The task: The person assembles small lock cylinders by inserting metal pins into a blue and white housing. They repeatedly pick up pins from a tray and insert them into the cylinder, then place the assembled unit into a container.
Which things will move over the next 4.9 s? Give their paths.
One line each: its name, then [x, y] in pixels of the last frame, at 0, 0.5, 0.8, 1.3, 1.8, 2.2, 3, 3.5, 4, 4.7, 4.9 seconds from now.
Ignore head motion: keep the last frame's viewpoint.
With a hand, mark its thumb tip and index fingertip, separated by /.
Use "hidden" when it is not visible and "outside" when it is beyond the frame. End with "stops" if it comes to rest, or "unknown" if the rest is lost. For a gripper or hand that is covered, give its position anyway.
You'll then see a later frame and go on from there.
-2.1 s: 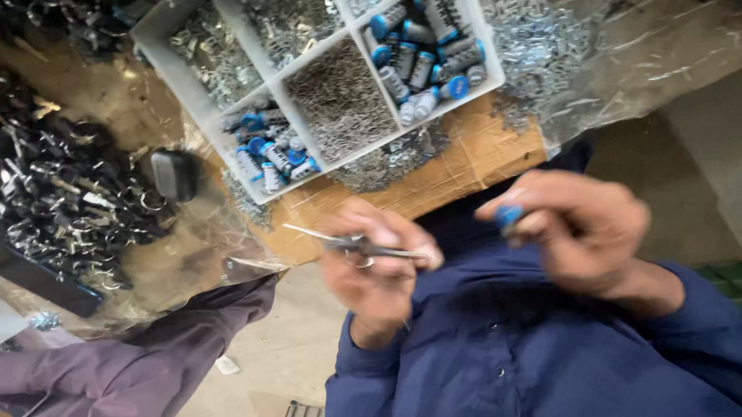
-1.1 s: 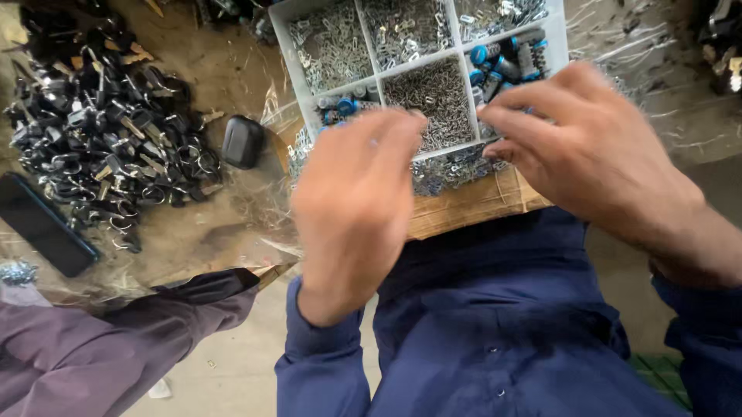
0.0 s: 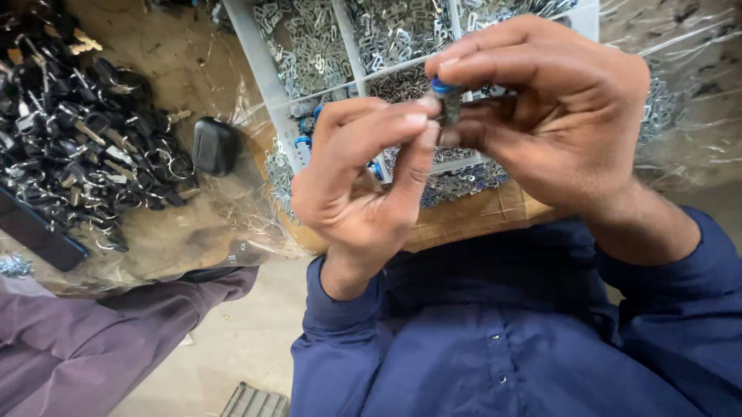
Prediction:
blue-capped lock cylinder: [448, 107] [449, 126] [444, 125] [446, 124] [441, 130] [443, 141] [454, 85] [445, 123] [439, 104] [449, 100] [444, 110]
left hand: [427, 131]/[412, 126] [425, 135]/[399, 138] [428, 137]/[399, 139] [430, 139]/[394, 146] [414, 141]/[374, 158] [422, 144]/[367, 163] [423, 114]/[410, 101] [420, 132]/[384, 148] [425, 127]/[416, 116] stops
right hand: [440, 126]/[446, 72] [448, 141]/[461, 104] [450, 136]/[458, 108] [437, 133]/[452, 103] [438, 141]/[457, 107] [426, 151]/[464, 118] [462, 104]/[474, 62] [443, 127]/[463, 100] [447, 114]/[452, 80] [451, 114]/[464, 79] [454, 124]/[464, 88]

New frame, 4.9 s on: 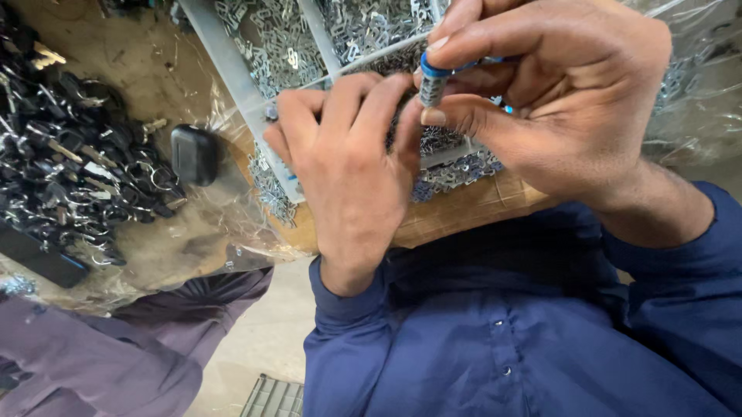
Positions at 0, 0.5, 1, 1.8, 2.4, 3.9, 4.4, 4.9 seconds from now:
blue-capped lock cylinder: [432, 81] [432, 87] [434, 100] [463, 43] [448, 103] [667, 255] [644, 255] [662, 240]
left hand: [412, 101]/[401, 89] [414, 98]/[402, 102] [422, 105]/[410, 108] [430, 96]/[419, 86] [420, 115]/[378, 127] outside unknown
right hand: [445, 97]/[454, 53] [442, 99]/[454, 56] [439, 116]/[455, 84] [474, 68]/[505, 67] [451, 109]/[483, 79] [654, 274]/[685, 248] [633, 271]/[658, 246] [650, 257]/[679, 230]

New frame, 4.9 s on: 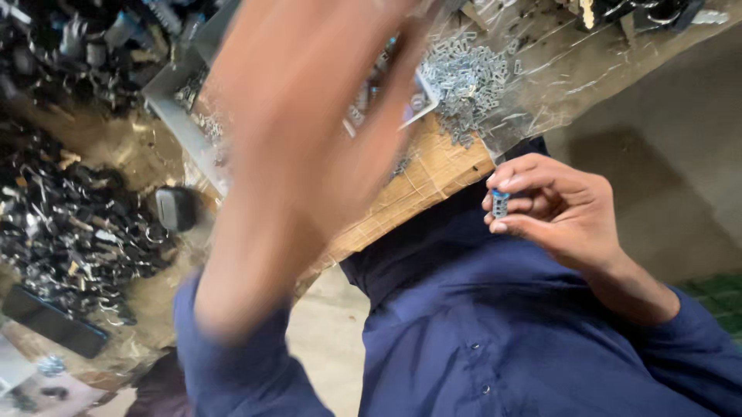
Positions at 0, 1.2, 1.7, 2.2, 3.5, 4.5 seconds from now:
blue-capped lock cylinder: [499, 204] [451, 242] [396, 278] [391, 274] [383, 272] [373, 288]
left hand: [367, 117]/[364, 91] [350, 270]/[341, 262] [290, 259]/[252, 246] [281, 271]/[258, 260] [313, 276]/[301, 274] [344, 293]/[330, 296]
right hand: [500, 220]/[502, 192] [455, 255]/[455, 227] [401, 285]/[387, 266] [398, 283]/[384, 264] [390, 283]/[375, 261] [385, 299]/[367, 276]

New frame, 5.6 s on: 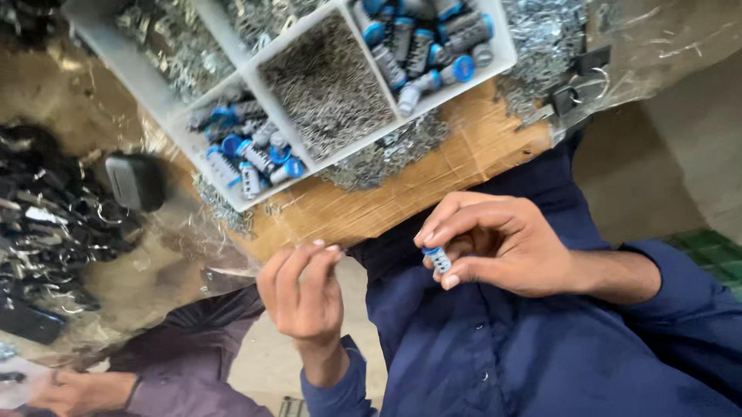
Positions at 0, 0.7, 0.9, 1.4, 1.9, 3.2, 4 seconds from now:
blue-capped lock cylinder: [438, 259] [466, 230] [463, 256] [485, 242] [471, 243] [575, 209] [534, 215]
left hand: [330, 241]/[324, 241] [445, 241]/[459, 226] [442, 271]/[451, 257] [407, 223]/[390, 198] [391, 231]/[402, 214] [538, 164]/[538, 116] [451, 211]/[464, 194]
right hand: [451, 275]/[434, 246] [477, 247]/[465, 213] [472, 267]/[456, 243] [490, 252]/[480, 223] [481, 258]/[469, 228] [572, 230]/[577, 191] [538, 235]/[540, 196]

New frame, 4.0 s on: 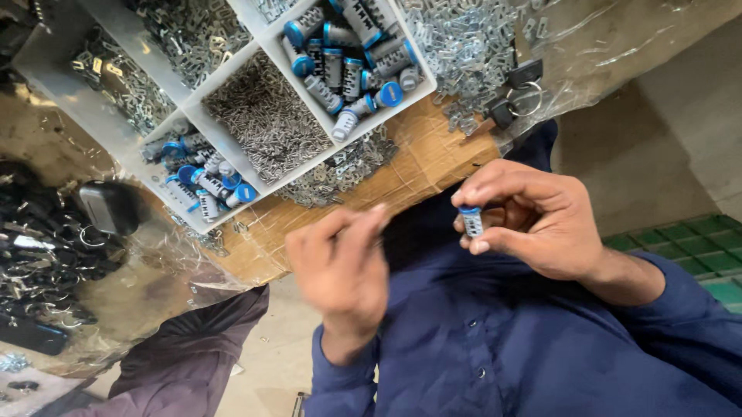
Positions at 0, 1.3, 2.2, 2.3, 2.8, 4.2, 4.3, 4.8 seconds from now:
blue-capped lock cylinder: [472, 221] [377, 257] [515, 204] [499, 198] [417, 220] [430, 228] [427, 229] [411, 230]
left hand: [385, 226]/[388, 212] [335, 283]/[320, 290] [441, 167]/[437, 147] [417, 186]/[416, 169] [378, 229]/[368, 230] [424, 237]/[414, 217] [421, 236]/[411, 217] [406, 239]/[393, 223]
right hand: [479, 239]/[473, 202] [391, 270]/[372, 238] [510, 218]/[510, 179] [498, 218]/[496, 178] [427, 234]/[417, 203] [434, 231]/[436, 207] [431, 232]/[431, 209] [420, 231]/[414, 216]

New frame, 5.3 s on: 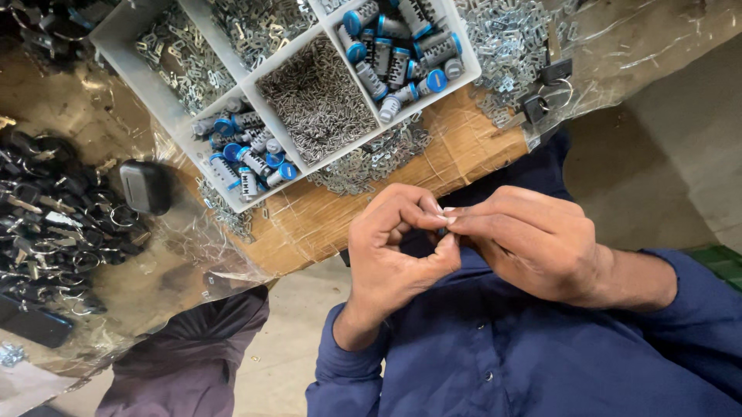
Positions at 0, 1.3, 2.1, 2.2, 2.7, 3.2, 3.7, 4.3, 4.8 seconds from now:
blue-capped lock cylinder: [448, 228] [462, 241] [519, 208] [527, 204] [569, 180] [695, 124] [326, 249] [291, 237] [285, 226]
black-headed keys on a ring: [547, 91] [547, 91] [547, 91] [547, 91] [547, 91] [591, 84] [299, 320] [282, 266] hidden
left hand: [452, 236]/[436, 223] outside [525, 228]/[515, 253] [524, 244]/[513, 265] [667, 359]/[641, 364] [565, 121]/[561, 104] [324, 305]/[300, 306] [283, 258]/[269, 261] [286, 242]/[275, 240]
right hand: [463, 225]/[458, 216] [488, 233]/[478, 236] [477, 271]/[457, 257] [490, 284]/[468, 267] [577, 184]/[590, 176] [680, 127]/[698, 111] [341, 247]/[319, 239] [309, 232]/[285, 233] [311, 223]/[281, 223]

